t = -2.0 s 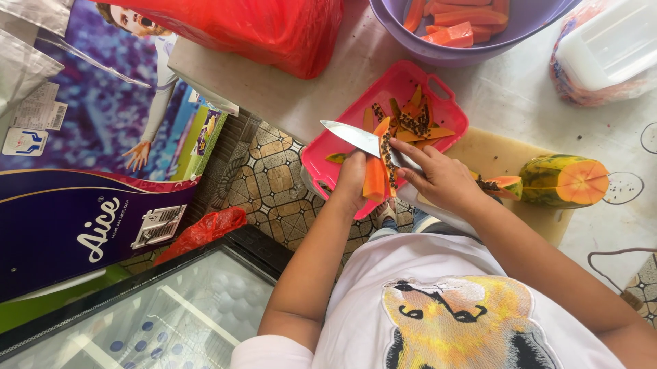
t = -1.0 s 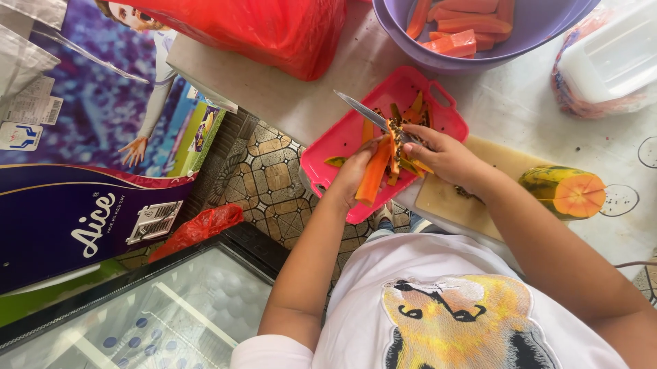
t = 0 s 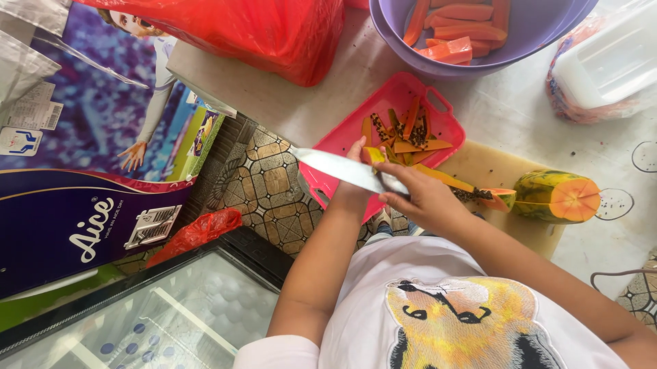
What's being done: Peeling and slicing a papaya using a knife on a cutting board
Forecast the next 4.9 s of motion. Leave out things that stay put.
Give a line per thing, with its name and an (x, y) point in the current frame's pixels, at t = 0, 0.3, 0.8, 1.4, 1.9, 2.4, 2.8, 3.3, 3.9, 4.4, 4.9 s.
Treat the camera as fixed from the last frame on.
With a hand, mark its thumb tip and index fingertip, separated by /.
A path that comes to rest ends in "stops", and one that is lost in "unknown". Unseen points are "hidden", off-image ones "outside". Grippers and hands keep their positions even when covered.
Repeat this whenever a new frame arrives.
kitchen knife with black handle: (378, 181) (382, 190) (383, 181) (388, 166) (396, 148) (399, 150) (376, 197) (382, 182) (385, 172) (390, 157) (407, 139)
narrow papaya wedge: (372, 157) (368, 161) (369, 163) (373, 174) (375, 183) (351, 173) (355, 163) (357, 161) (357, 168) (360, 174) (359, 178)
left hand: (364, 140)/(375, 155) (370, 139)/(369, 148) (368, 134)/(355, 135) (362, 130)/(374, 126) (376, 145)/(385, 148) (346, 144)/(356, 148) (353, 131)/(361, 139) (352, 121)/(360, 130) (349, 124)/(368, 129) (358, 133)/(375, 128) (363, 145)/(374, 134)
right hand: (379, 194)/(374, 163) (380, 201)/(378, 161) (381, 195)/(375, 160) (393, 179)/(380, 147) (395, 159)/(382, 128) (400, 172)/(388, 142) (374, 210)/(367, 170) (377, 195)/(368, 160) (379, 183)/(370, 148) (386, 171)/(379, 136) (403, 158)/(391, 133)

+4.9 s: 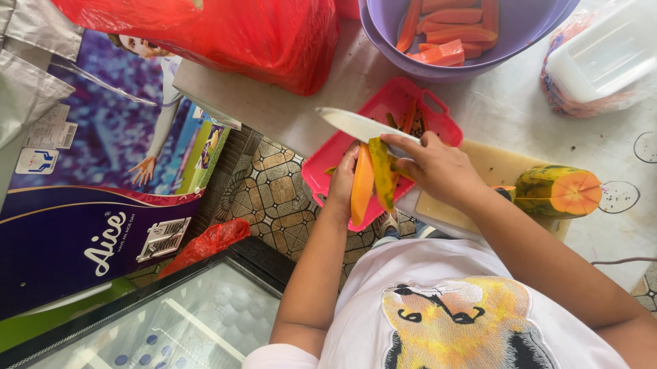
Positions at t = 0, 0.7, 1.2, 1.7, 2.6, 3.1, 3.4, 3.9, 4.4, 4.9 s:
kitchen knife with black handle: (402, 141) (393, 155) (473, 149) (599, 185) (559, 170) (461, 158) (405, 182) (388, 197) (390, 184) (390, 179)
narrow papaya wedge: (361, 183) (365, 185) (365, 121) (418, 17) stops
wide papaya wedge: (505, 192) (505, 192) (505, 192) (505, 192) (441, 161) (403, 143) (367, 140) (364, 147) (365, 146) (368, 153)
left hand: (362, 150)/(372, 140) (365, 146)/(378, 135) (392, 88)/(370, 59) (518, 106)/(535, 97) (473, 186)/(471, 188) (400, 121)/(398, 118) (349, 127)/(376, 124) (350, 121)/(375, 135) (362, 108)/(382, 127) (361, 124)/(383, 135)
right hand: (401, 161)/(387, 137) (389, 165)/(381, 139) (472, 162)/(473, 122) (597, 193)/(609, 161) (556, 180)/(563, 154) (465, 172)/(459, 143) (415, 199)/(406, 163) (391, 210)/(376, 178) (386, 197)/(376, 161) (392, 189)/(381, 160)

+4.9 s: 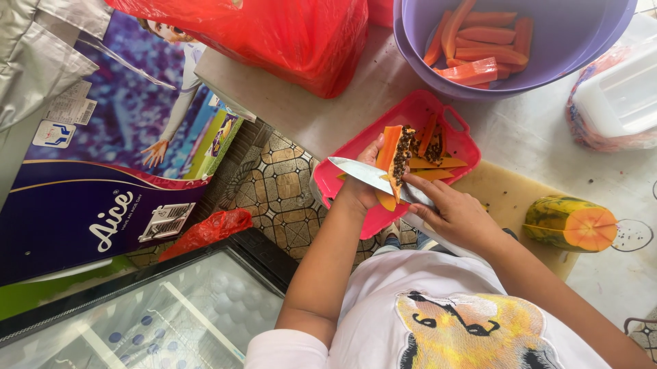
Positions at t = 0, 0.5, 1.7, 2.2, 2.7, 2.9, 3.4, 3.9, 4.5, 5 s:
kitchen knife with black handle: (411, 193) (412, 186) (417, 163) (427, 183) (405, 196) (404, 193) (405, 195) (396, 201) (402, 185) (408, 169)
wide papaya wedge: (392, 164) (391, 168) (389, 191) (372, 179) (380, 158) (378, 158) (377, 152) (380, 162) (384, 174) (382, 191)
left hand: (387, 133)/(407, 147) (386, 141)/(405, 151) (390, 164)/(407, 176) (352, 148)/(378, 154) (346, 131)/(367, 144) (353, 128)/(368, 142) (358, 122)/(372, 127) (369, 126)/(381, 134) (384, 135)/(400, 149) (384, 142)/(401, 148)
right hand: (411, 203)/(403, 172) (414, 201)/(405, 169) (421, 178)/(420, 157) (428, 179)/(414, 178) (402, 210)/(407, 172) (401, 205)/(407, 168) (400, 206)/(399, 174) (394, 215)/(391, 175) (400, 201)/(394, 166) (402, 181)/(399, 145)

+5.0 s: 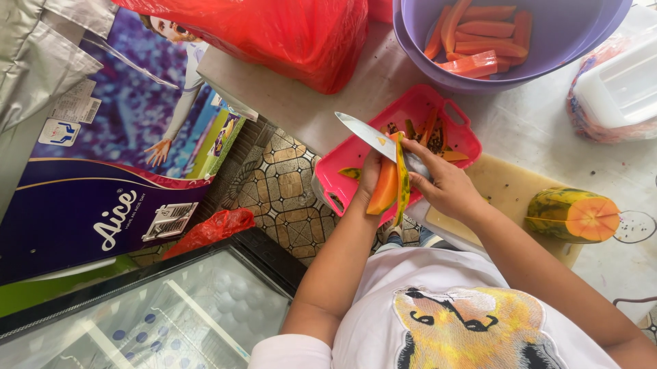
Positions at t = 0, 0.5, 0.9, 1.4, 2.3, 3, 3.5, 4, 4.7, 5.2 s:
kitchen knife with black handle: (411, 161) (408, 150) (420, 144) (385, 203) (392, 185) (401, 178) (402, 166) (406, 157) (392, 191) (404, 178)
wide papaya wedge: (385, 182) (378, 182) (362, 188) (367, 166) (375, 164) (383, 170) (381, 177) (386, 185) (372, 176) (379, 183)
left hand: (386, 135)/(403, 141) (383, 139)/(394, 153) (355, 162)/(368, 161) (346, 148)/(360, 143) (366, 129)/(385, 123) (373, 135)/(395, 141) (377, 141)/(394, 144) (387, 146)/(400, 148) (368, 145)/(383, 154) (366, 142)/(383, 144)
right hand: (405, 174)/(401, 138) (402, 158)/(396, 133) (412, 162)/(417, 125) (378, 215)/(378, 174) (389, 199)/(383, 168) (400, 191)/(393, 155) (400, 178)/(395, 145) (410, 169)/(400, 142) (384, 201)/(382, 169) (402, 186)/(398, 153)

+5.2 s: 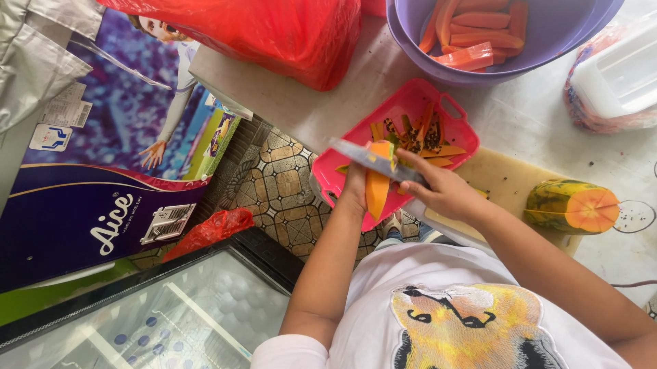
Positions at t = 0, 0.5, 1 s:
kitchen knife with black handle: (402, 173) (403, 172) (414, 148)
left hand: (363, 138)/(381, 140) (369, 141)/(387, 144) (371, 146)/(392, 158)
right hand: (401, 182)/(395, 148) (398, 184)/(393, 151) (408, 158)/(407, 132)

